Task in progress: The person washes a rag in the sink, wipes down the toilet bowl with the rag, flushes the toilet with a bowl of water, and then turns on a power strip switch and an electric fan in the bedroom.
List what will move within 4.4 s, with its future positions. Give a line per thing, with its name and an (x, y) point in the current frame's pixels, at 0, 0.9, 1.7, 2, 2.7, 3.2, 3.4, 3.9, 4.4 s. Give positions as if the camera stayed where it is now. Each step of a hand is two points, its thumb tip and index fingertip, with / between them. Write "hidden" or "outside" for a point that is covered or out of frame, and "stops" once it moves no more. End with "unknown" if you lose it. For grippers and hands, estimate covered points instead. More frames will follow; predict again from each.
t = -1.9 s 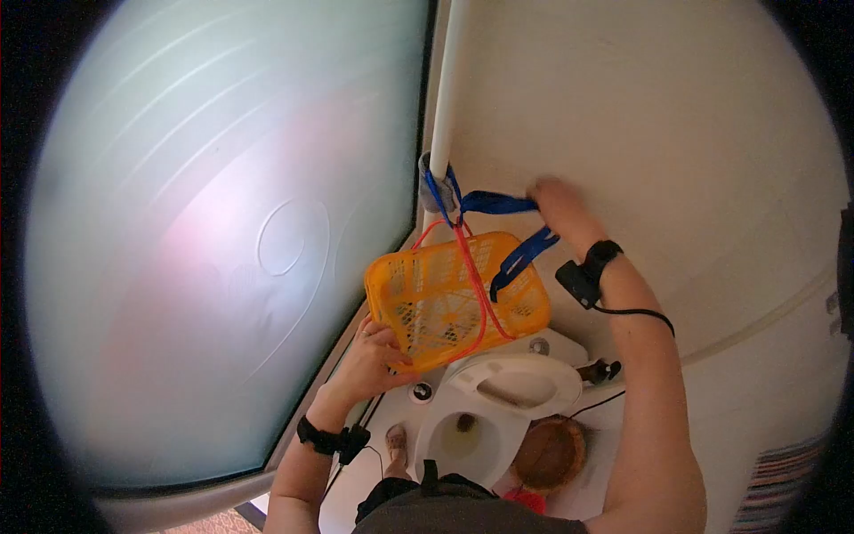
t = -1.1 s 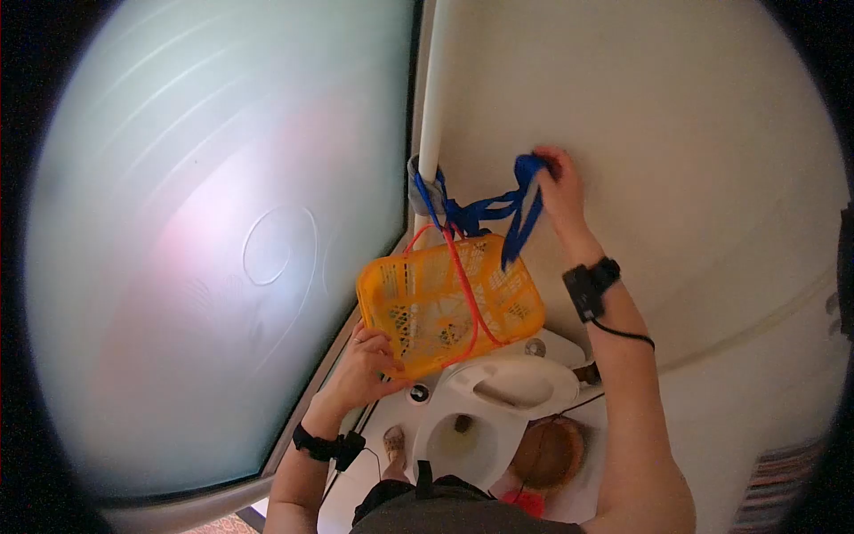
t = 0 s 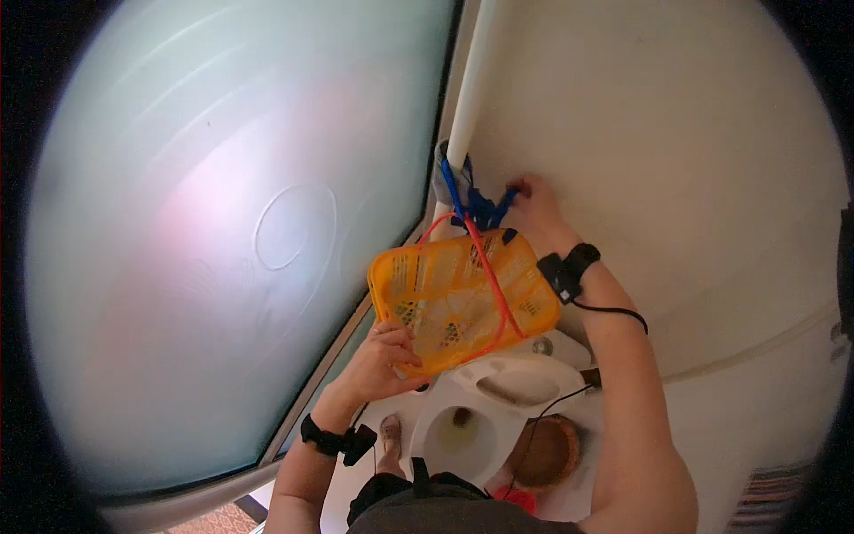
yellow plastic basket: (463, 299) (458, 267) (458, 267) (458, 267) hidden hidden hidden hidden hidden
blue fabric strap: (480, 204) (458, 188) (458, 188) (458, 188) hidden hidden hidden hidden hidden
left hand: (423, 380)/(417, 366) (391, 453)/(383, 425) outside (267, 517)/(265, 509) (222, 504)/(226, 503) (172, 454)/(175, 454) (163, 446)/(166, 448) (135, 402)/(137, 401) (141, 364)/(144, 366)
right hand: (504, 206)/(501, 187) (497, 465)/(495, 454) (417, 528)/(416, 518) (334, 525)/(338, 519) (246, 478)/(254, 475) (193, 427)/(202, 428) (179, 409)/(187, 411) (155, 363)/(162, 363) (209, 239)/(217, 229)

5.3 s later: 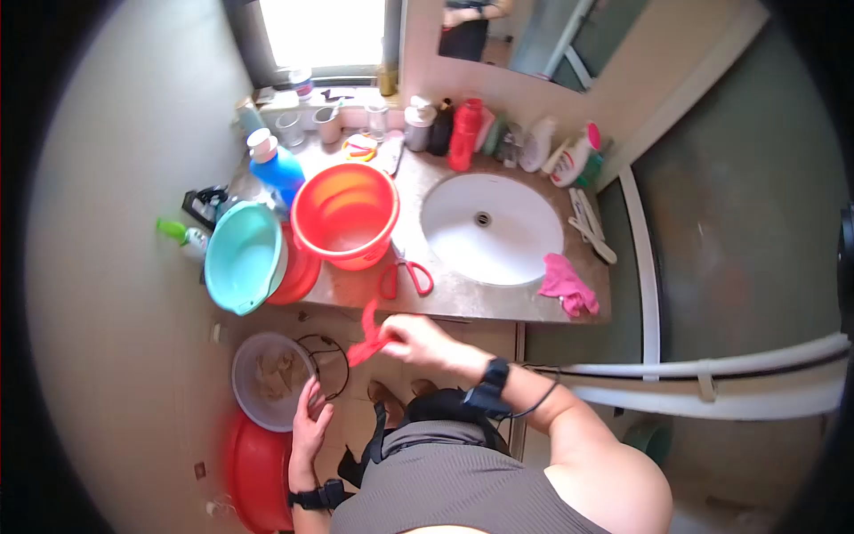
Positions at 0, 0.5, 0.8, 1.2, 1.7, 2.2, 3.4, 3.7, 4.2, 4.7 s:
red fabric strap: (368, 339) (367, 362) (395, 280) (388, 287) (412, 287) (406, 226) hidden hidden hidden hidden
pink rag: (567, 284) (567, 284) (559, 279) (576, 290) (531, 236) (503, 219) (503, 174) (509, 154) (483, 232) (502, 236)
left hand: (331, 407)/(315, 380) (364, 356)/(373, 356) (431, 303)/(426, 288) (414, 295)/(405, 289) (418, 275)/(421, 261) (394, 203)/(411, 196) (334, 254)/(322, 252) (409, 259)/(398, 257) (475, 220)/(471, 217) (491, 202)/(491, 203)
right hand: (385, 346)/(386, 338) (526, 295)/(534, 275) (575, 290)/(578, 284) (595, 260)/(585, 266) (546, 212)/(538, 209) (522, 187)/(510, 187) (513, 136)/(505, 139) (525, 124)/(515, 128) (481, 209)/(481, 204) (509, 234)/(508, 228)

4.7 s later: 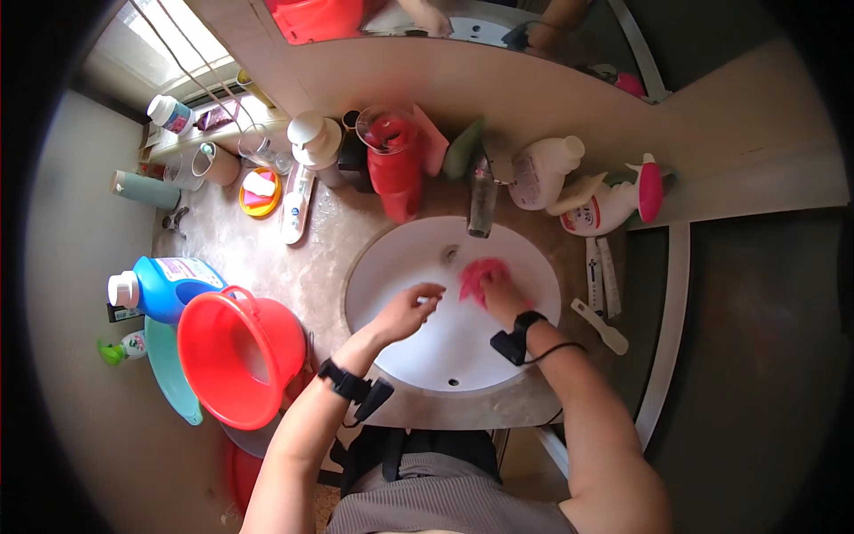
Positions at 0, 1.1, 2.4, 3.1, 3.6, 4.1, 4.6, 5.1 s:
pink rag: (480, 279) (462, 268) (516, 281) (517, 296) (467, 258) (449, 251) (456, 303) (438, 292)
left hand: (438, 303)/(444, 291) (449, 240)/(460, 242) (470, 226)/(476, 228) (484, 224)/(491, 230) (454, 239)/(458, 236) (429, 240)/(431, 236) (454, 282)/(463, 293) (425, 306)/(408, 291)
right hand: (484, 294)/(484, 282) (479, 241)/(471, 242) (530, 263)/(529, 262) (533, 290)/(532, 289) (489, 245)/(484, 235) (465, 248)/(470, 239) (465, 268)/(468, 275) (459, 302)/(466, 280)

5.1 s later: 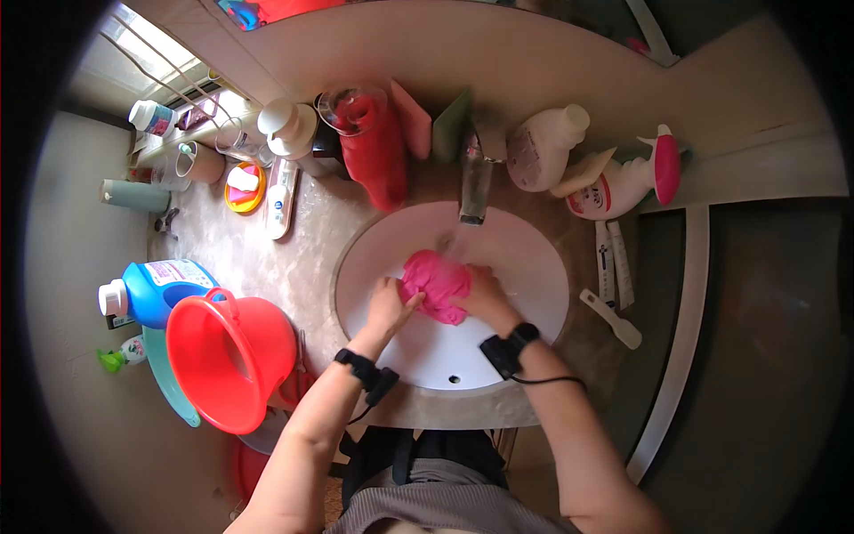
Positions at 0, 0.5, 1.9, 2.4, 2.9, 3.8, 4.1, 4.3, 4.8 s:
pink rag: (435, 284) (472, 249) (459, 249) (437, 264) (456, 253) (465, 247) (468, 264) (473, 299) (464, 294)
left hand: (421, 300)/(403, 284) (453, 235)/(461, 240) (450, 225)/(461, 230) (451, 248)/(464, 243) (443, 237)/(455, 241) (462, 229)/(472, 234) (476, 255)/(490, 264) (489, 301)/(495, 307) (480, 310)/(469, 297)
right hand: (458, 294)/(465, 270) (491, 250)/(493, 236) (476, 226)/(463, 229) (421, 262)/(431, 254) (465, 263)/(471, 230) (481, 233)/(482, 221) (476, 235)/(459, 230) (455, 267)/(442, 259) (467, 252)/(460, 258)

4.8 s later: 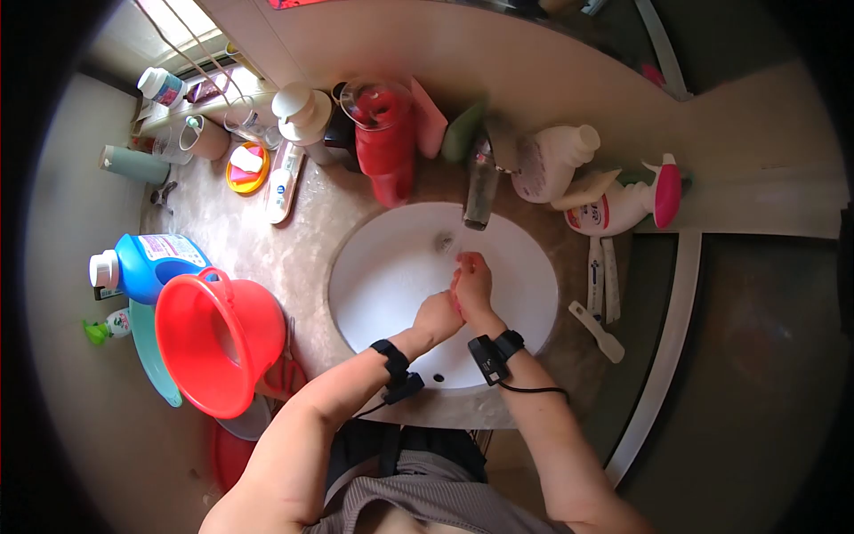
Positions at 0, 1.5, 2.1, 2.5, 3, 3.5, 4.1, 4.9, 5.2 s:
pink rag: (456, 295) (450, 264) (455, 245) (451, 260) (449, 332) (470, 427) (485, 499) outside outside
metal faucet handle: (500, 147) (500, 147) (507, 153) (490, 163) (490, 163) (490, 163) (490, 163) hidden hidden
left hand: (471, 312)/(461, 299) (443, 228)/(450, 239) (457, 224)/(468, 224) (453, 254)/(464, 250) (471, 364)/(464, 365) (441, 377)/(435, 372) (474, 512)/(488, 495) outside outside/(580, 530)
right hand: (464, 254)/(456, 260) (451, 270)/(453, 262) (509, 204)/(524, 176) (492, 252)/(523, 216) (429, 329)/(419, 325) (434, 318)/(424, 327) (482, 498)/(497, 494) outside outside

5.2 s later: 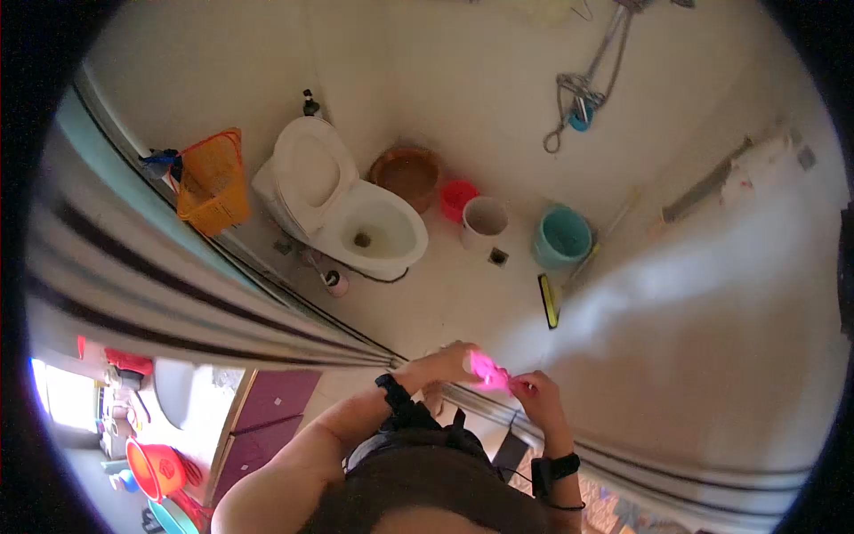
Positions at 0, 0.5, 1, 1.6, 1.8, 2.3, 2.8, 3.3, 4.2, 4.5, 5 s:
pink rag: (488, 372) (512, 266) (478, 144) (324, 112) (315, 132) (292, 144) (320, 107) (346, 167) (357, 142) (338, 125) (352, 157)
white toilet lid and seat: (314, 171) (314, 171) (314, 171) (314, 171) (314, 171) (306, 162) (306, 154) (350, 192) (348, 190) (325, 171) (313, 182)
left hand: (481, 376)/(479, 351) (508, 276)/(502, 270) (465, 118)/(457, 111) (322, 150)/(316, 148) (301, 182)/(299, 184) (291, 175)/(287, 177) (288, 133)/(277, 134) (327, 206)/(332, 201) (321, 198)/(334, 194) (285, 161)/(298, 165) (270, 158)/(288, 167)
right hand: (511, 385)/(514, 381) (526, 276)/(521, 262) (471, 127)/(448, 135) (319, 106)/(317, 109) (307, 140)/(307, 141) (289, 148)/(285, 142) (321, 104)/(320, 102) (349, 171)/(336, 178) (360, 141)/(357, 139) (342, 117)/(340, 120) (354, 151)/(350, 153)

